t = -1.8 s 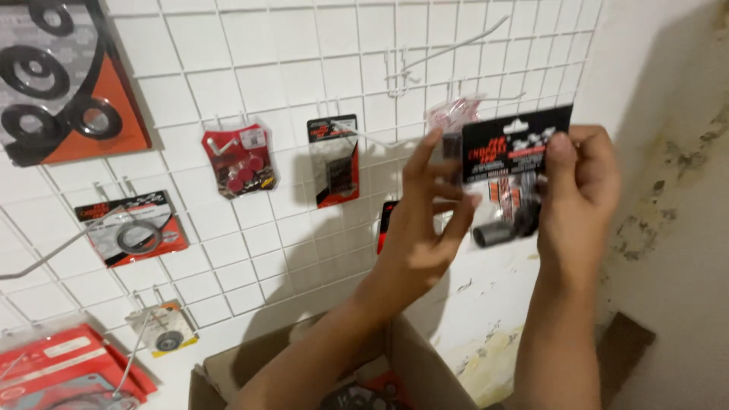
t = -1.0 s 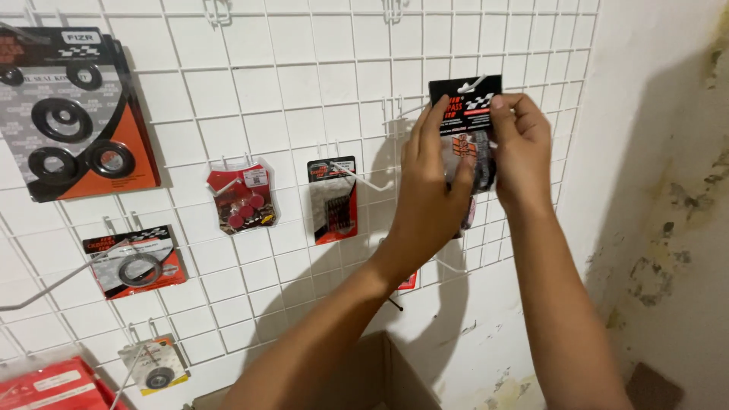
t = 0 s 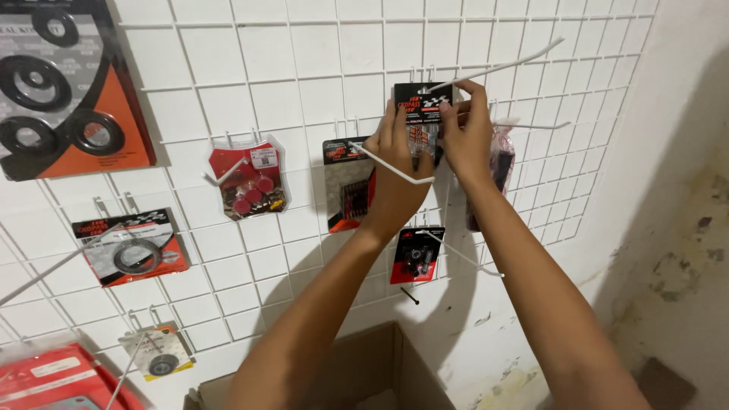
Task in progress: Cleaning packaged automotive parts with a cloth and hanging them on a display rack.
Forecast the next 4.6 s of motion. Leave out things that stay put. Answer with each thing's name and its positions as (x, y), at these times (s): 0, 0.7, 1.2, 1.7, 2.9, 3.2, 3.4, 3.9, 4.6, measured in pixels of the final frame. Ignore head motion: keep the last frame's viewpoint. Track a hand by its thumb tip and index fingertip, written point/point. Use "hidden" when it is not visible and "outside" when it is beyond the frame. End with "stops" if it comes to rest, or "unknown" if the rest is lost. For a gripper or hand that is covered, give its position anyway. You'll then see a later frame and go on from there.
clear parts packet with black header card: (423, 128) (429, 133) (416, 168) stops
clear parts packet with black header card and price sticker: hidden hidden hidden hidden hidden outside (248, 397) (273, 370) (284, 371)
grey and yellow cloth: hidden hidden hidden outside outside (337, 389) (328, 363) (294, 375) (302, 375)
left hand: (425, 154)/(406, 108) (439, 173)/(416, 123) (428, 249)/(418, 197) (368, 396)/(368, 368) outside (276, 398)/(285, 396) (207, 376)/(240, 357) (246, 382)/(291, 350) (236, 384)/(292, 349)
right hand: (443, 103)/(455, 82) (445, 108)/(454, 85) (439, 136)/(456, 107) outside/(442, 386) outside (328, 389)/(314, 374) (339, 326)/(312, 337) (289, 370)/(287, 332) (301, 391)/(278, 367)

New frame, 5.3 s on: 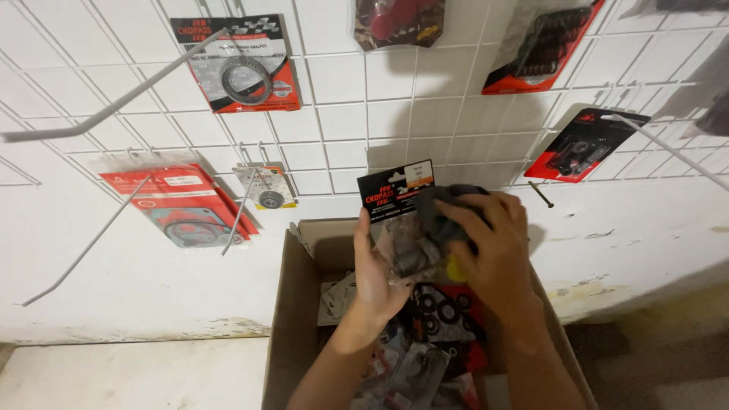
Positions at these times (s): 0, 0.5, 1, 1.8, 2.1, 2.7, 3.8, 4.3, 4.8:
clear parts packet with black header card and price sticker: (406, 223) (408, 222) (388, 217) (403, 220) (406, 224) (414, 223) (413, 228) (434, 223) (430, 235)
grey and yellow cloth: (449, 222) (405, 264) (442, 241) (432, 231) (459, 224) (433, 238) (463, 227) (426, 240) (465, 216)
left hand: (362, 212)/(420, 203) (359, 201)/(436, 192) (338, 200)/(407, 185) (362, 207)/(422, 196) (362, 209)/(421, 198) (372, 211)/(423, 205) (369, 204)/(428, 205) (387, 219)/(431, 217) (399, 208)/(431, 212)
right hand: (442, 249)/(428, 214) (407, 293)/(385, 265) (447, 289)/(424, 274) (435, 257)/(422, 232) (452, 245)/(440, 222) (443, 257)/(424, 235) (459, 255)/(446, 236) (438, 262)/(420, 242) (462, 241)/(444, 212)

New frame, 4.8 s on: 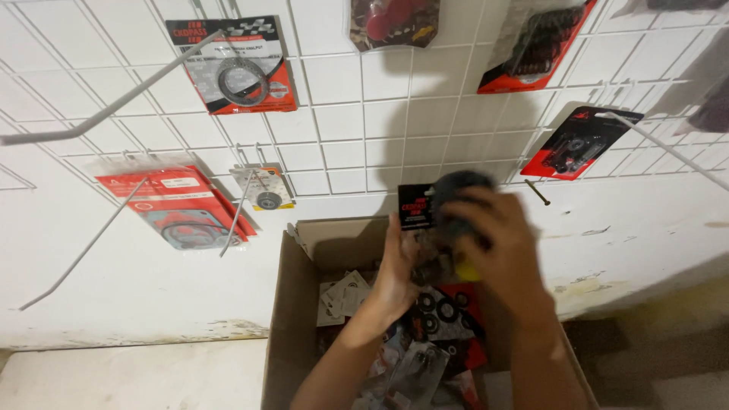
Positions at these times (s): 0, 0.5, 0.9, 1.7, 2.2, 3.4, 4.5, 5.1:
clear parts packet with black header card and price sticker: (427, 233) (430, 234) (440, 237) (437, 249) (433, 232) (437, 254) (421, 218) (442, 226)
grey and yellow cloth: (462, 214) (465, 208) (434, 226) (439, 222) (470, 210) (454, 222) (428, 244) (445, 234)
left hand: (396, 206)/(429, 210) (399, 212)/(430, 202) (402, 214)/(436, 198) (424, 232)/(444, 211) (409, 209)/(440, 205) (429, 234)/(442, 206) (393, 218)/(411, 223) (433, 244)/(444, 233)
right hand: (459, 238)/(441, 210) (456, 238)/(442, 210) (436, 247)/(417, 226) (442, 248)/(427, 219) (460, 235)/(448, 205) (426, 234)/(455, 200) (438, 262)/(425, 223) (437, 247)/(427, 217)

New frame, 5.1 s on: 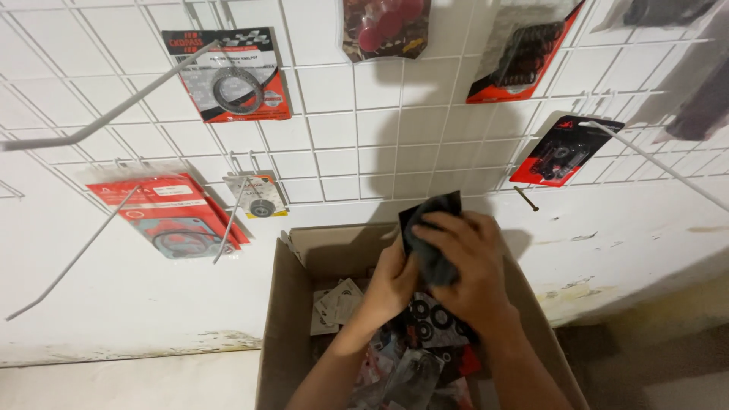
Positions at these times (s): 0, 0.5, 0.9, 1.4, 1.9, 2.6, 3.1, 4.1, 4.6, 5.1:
clear parts packet with black header card and price sticker: (433, 233) (406, 224) (400, 223) (394, 220) (386, 221) (379, 219) (382, 218) (399, 223) (403, 225) (406, 232)
grey and yellow cloth: (435, 240) (464, 219) (430, 234) (402, 260) (431, 237) (420, 244) (399, 272) (417, 256) (418, 257) (438, 240)
left hand: (424, 250)/(435, 240) (385, 222)/(393, 205) (372, 223)/(389, 205) (363, 220)/(389, 207) (349, 220)/(392, 207) (328, 209)/(386, 188) (334, 212)/(393, 198) (349, 212)/(408, 207) (361, 221)/(413, 214) (372, 225)/(416, 209)
right hand: (429, 254)/(417, 224) (446, 244)/(441, 205) (417, 259)/(408, 218) (388, 294)/(378, 250) (418, 280)/(411, 227) (422, 282)/(401, 244) (413, 303)/(378, 278) (417, 285)/(393, 253) (406, 293)/(397, 257) (427, 286)/(415, 241)

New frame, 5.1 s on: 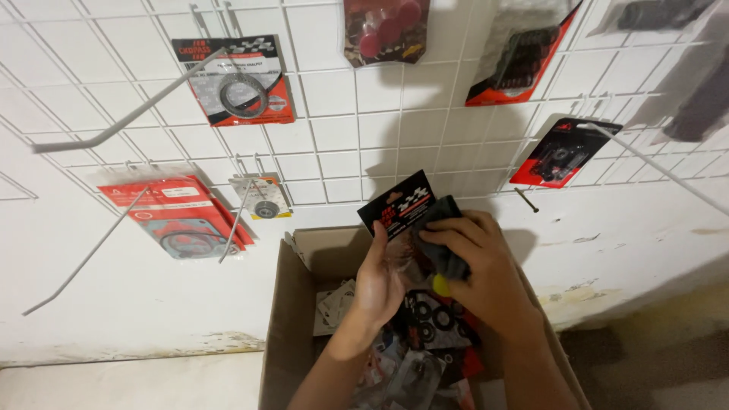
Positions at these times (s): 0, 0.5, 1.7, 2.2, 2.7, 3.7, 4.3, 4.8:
clear parts packet with black header card and price sticker: (410, 231) (423, 237) (412, 225) (390, 222) (384, 218) (387, 218) (399, 220) (403, 220)
grey and yellow cloth: (442, 240) (420, 280) (450, 232) (418, 242) (411, 248) (398, 269) (420, 245) (416, 249)
left hand: (377, 224)/(421, 209) (387, 231)/(421, 219) (375, 212)/(424, 210) (334, 221)/(392, 202) (327, 221)/(394, 205) (334, 225)/(394, 202) (353, 235)/(366, 184) (359, 225)/(383, 184)
right hand: (430, 286)/(419, 240) (427, 308)/(399, 279) (432, 253)/(427, 220) (400, 251)/(394, 230) (403, 263)/(391, 242) (408, 327)/(375, 282) (414, 256)/(416, 237) (415, 264)/(420, 246)

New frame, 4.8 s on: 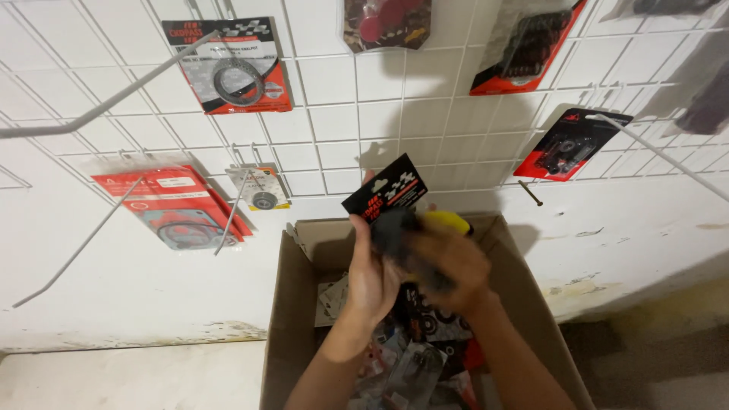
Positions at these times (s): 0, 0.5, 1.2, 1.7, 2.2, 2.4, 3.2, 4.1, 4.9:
clear parts packet with black header card and price sticker: (399, 212) (412, 219) (415, 222) (434, 230) (401, 219) (409, 221) (409, 209) (387, 214) (394, 230)
grey and yellow cloth: (412, 241) (460, 211) (474, 214) (442, 221) (434, 238) (415, 244) (446, 242) (391, 263) (459, 246)
left hand: (354, 217)/(378, 174) (370, 190)/(415, 174) (389, 199)/(396, 170) (404, 228)/(423, 208) (351, 206)/(391, 180) (357, 210)/(391, 177) (397, 221)/(366, 199) (345, 225)/(393, 217) (356, 210)/(413, 204)
right hand: (411, 257)/(416, 238) (442, 221)/(450, 205) (474, 206)/(477, 192) (440, 247)/(423, 228) (434, 259)/(413, 237) (431, 286)/(401, 255) (425, 237)/(437, 211) (384, 285)/(381, 258) (480, 217)/(469, 206)

